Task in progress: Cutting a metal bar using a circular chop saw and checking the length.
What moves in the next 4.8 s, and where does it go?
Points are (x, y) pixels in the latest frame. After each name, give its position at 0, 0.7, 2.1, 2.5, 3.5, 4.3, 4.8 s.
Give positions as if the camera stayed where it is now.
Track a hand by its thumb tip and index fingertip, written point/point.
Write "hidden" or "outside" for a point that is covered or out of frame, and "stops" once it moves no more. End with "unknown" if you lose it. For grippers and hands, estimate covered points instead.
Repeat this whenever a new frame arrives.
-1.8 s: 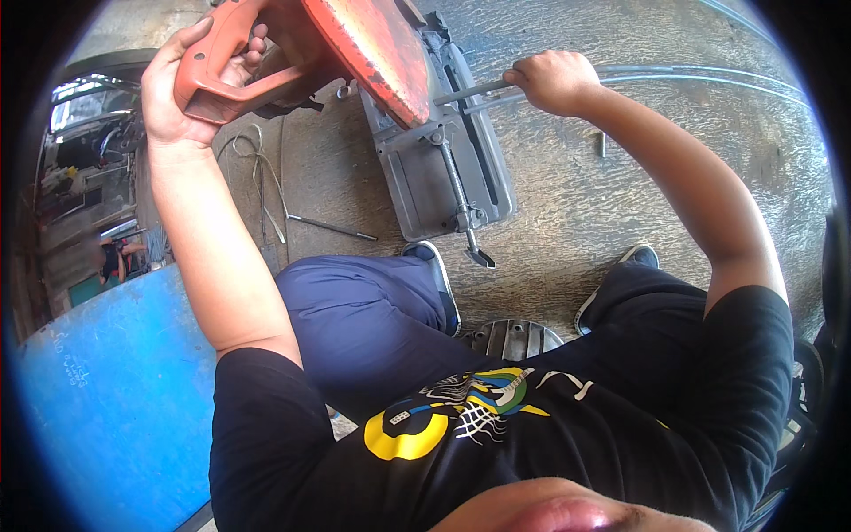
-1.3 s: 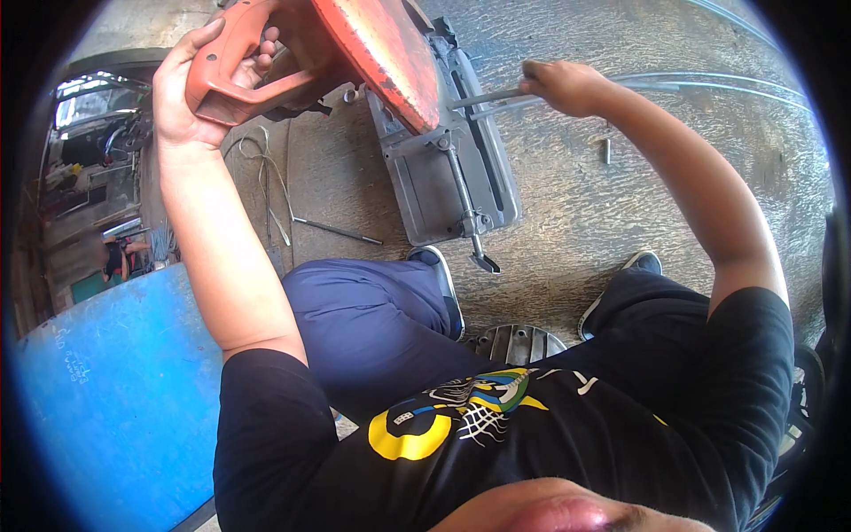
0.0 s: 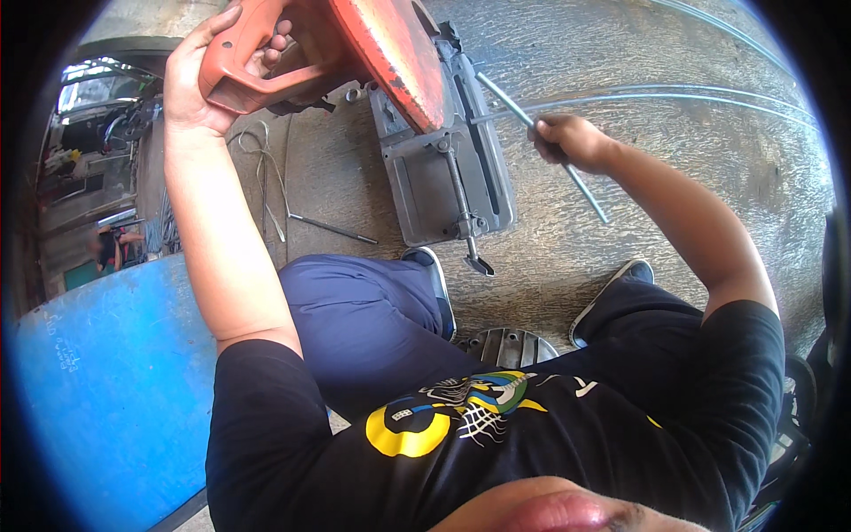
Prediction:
short steel bar: (549, 142) (527, 190) (525, 182) (525, 177) (525, 178) (509, 190) (511, 193)
right hand: (537, 125)/(533, 143) (510, 161)/(508, 180) (500, 165)/(507, 170) (507, 148)/(507, 163) (498, 162)/(511, 162) (494, 163)/(494, 182) (488, 164)/(494, 175)

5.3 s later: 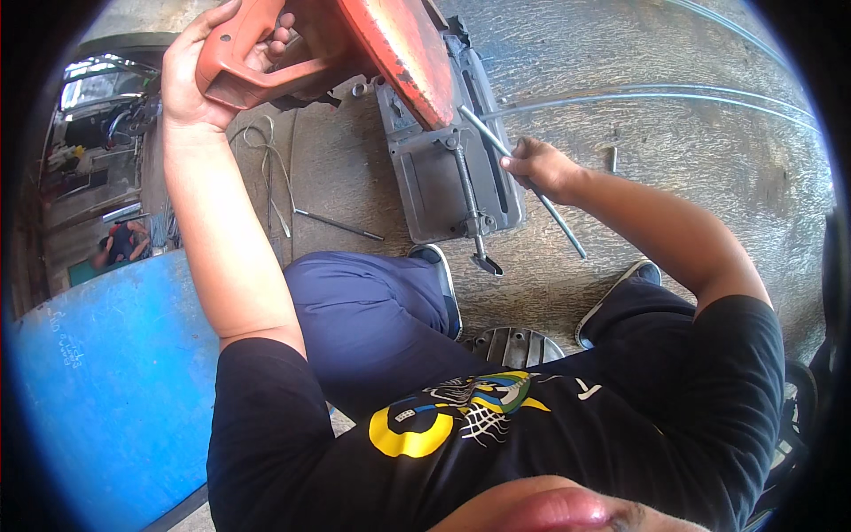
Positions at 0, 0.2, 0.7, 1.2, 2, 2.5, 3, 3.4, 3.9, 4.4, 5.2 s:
short steel bar: (529, 178) (527, 177) (519, 187) (521, 184) (526, 180) (526, 181) (525, 175) (530, 182) (534, 142) (557, 86) (567, 85)
right hand: (501, 162)/(514, 165) (502, 156)/(515, 166) (502, 154)/(501, 178) (496, 160)/(508, 166) (503, 150)/(498, 169) (498, 150)/(505, 159) (500, 141)/(497, 160) (496, 148)/(508, 155) (508, 137)/(517, 140) (518, 93)/(520, 87) (517, 93)/(519, 88)

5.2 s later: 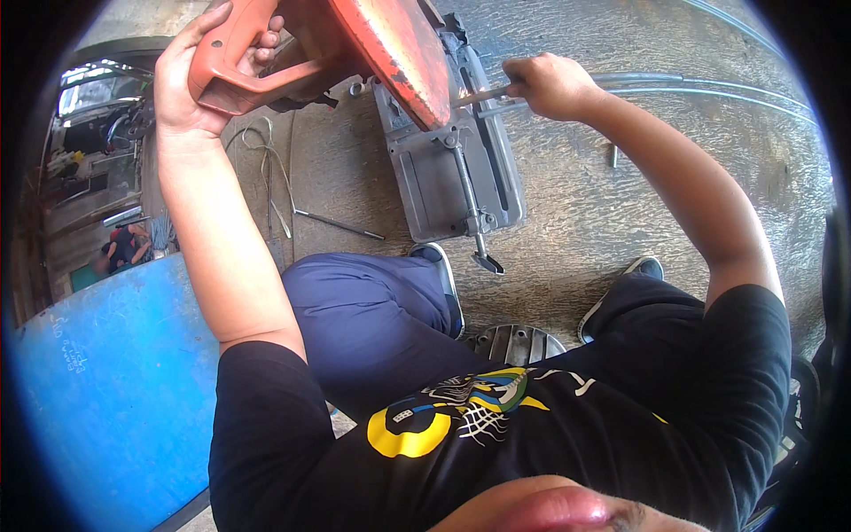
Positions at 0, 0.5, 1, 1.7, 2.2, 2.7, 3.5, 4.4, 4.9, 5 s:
short steel bar: (565, 81) (565, 78) (565, 82) (564, 85) (563, 98) (561, 109) (508, 187) (542, 133) (561, 67) (559, 68)

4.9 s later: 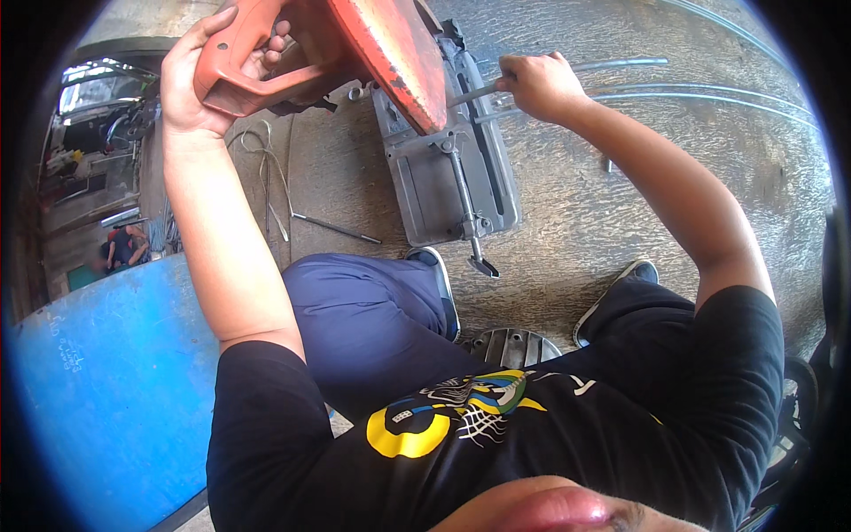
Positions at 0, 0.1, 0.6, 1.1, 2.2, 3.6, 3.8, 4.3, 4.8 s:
short steel bar: (556, 73) (554, 74) (571, 73) (580, 117) (430, 245) (530, 226) (720, 132) (485, 189) (420, 181)
orange chop saw: (354, 55) (353, 56) (355, 51) (267, 88) stops
left hand: (228, 10)/outside (223, 6)/outside (224, 16)/outside (188, 6)/outside (309, 237)/(339, 185) (229, 97)/(260, 69) (315, 94)/(380, 111) (474, 239)/(499, 145) (424, 210)/(372, 172)
right hand: (499, 82)/(508, 79) (501, 84)/(509, 82) (525, 65)/(535, 67) (581, 13)/(544, 80) (463, 289)/(467, 257) (489, 390)/(470, 179) (795, 216)/(679, 81) (463, 221)/(513, 188) (446, 232)/(443, 207)

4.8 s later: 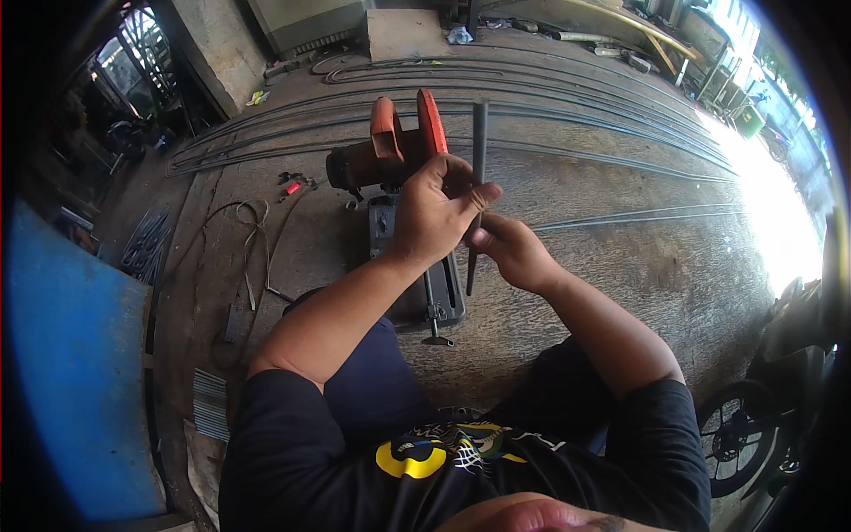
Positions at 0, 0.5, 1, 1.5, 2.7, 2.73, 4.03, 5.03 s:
short steel bar: (477, 199) (491, 208) (477, 279) (468, 288) stops
orange chop saw: (392, 148) (392, 148) (421, 156) stops
left hand: (496, 189)/(475, 184) (367, 88)/(346, 84) (386, 101)/(392, 110) (377, 102)/(380, 108) stops
right hand: (474, 232)/(465, 232) (501, 205)/(484, 218) (476, 263)/(467, 279) (465, 269)/(463, 286) (462, 274)/(464, 281) (462, 273)/(465, 279) (466, 267)/(461, 276) (463, 257)/(455, 273)

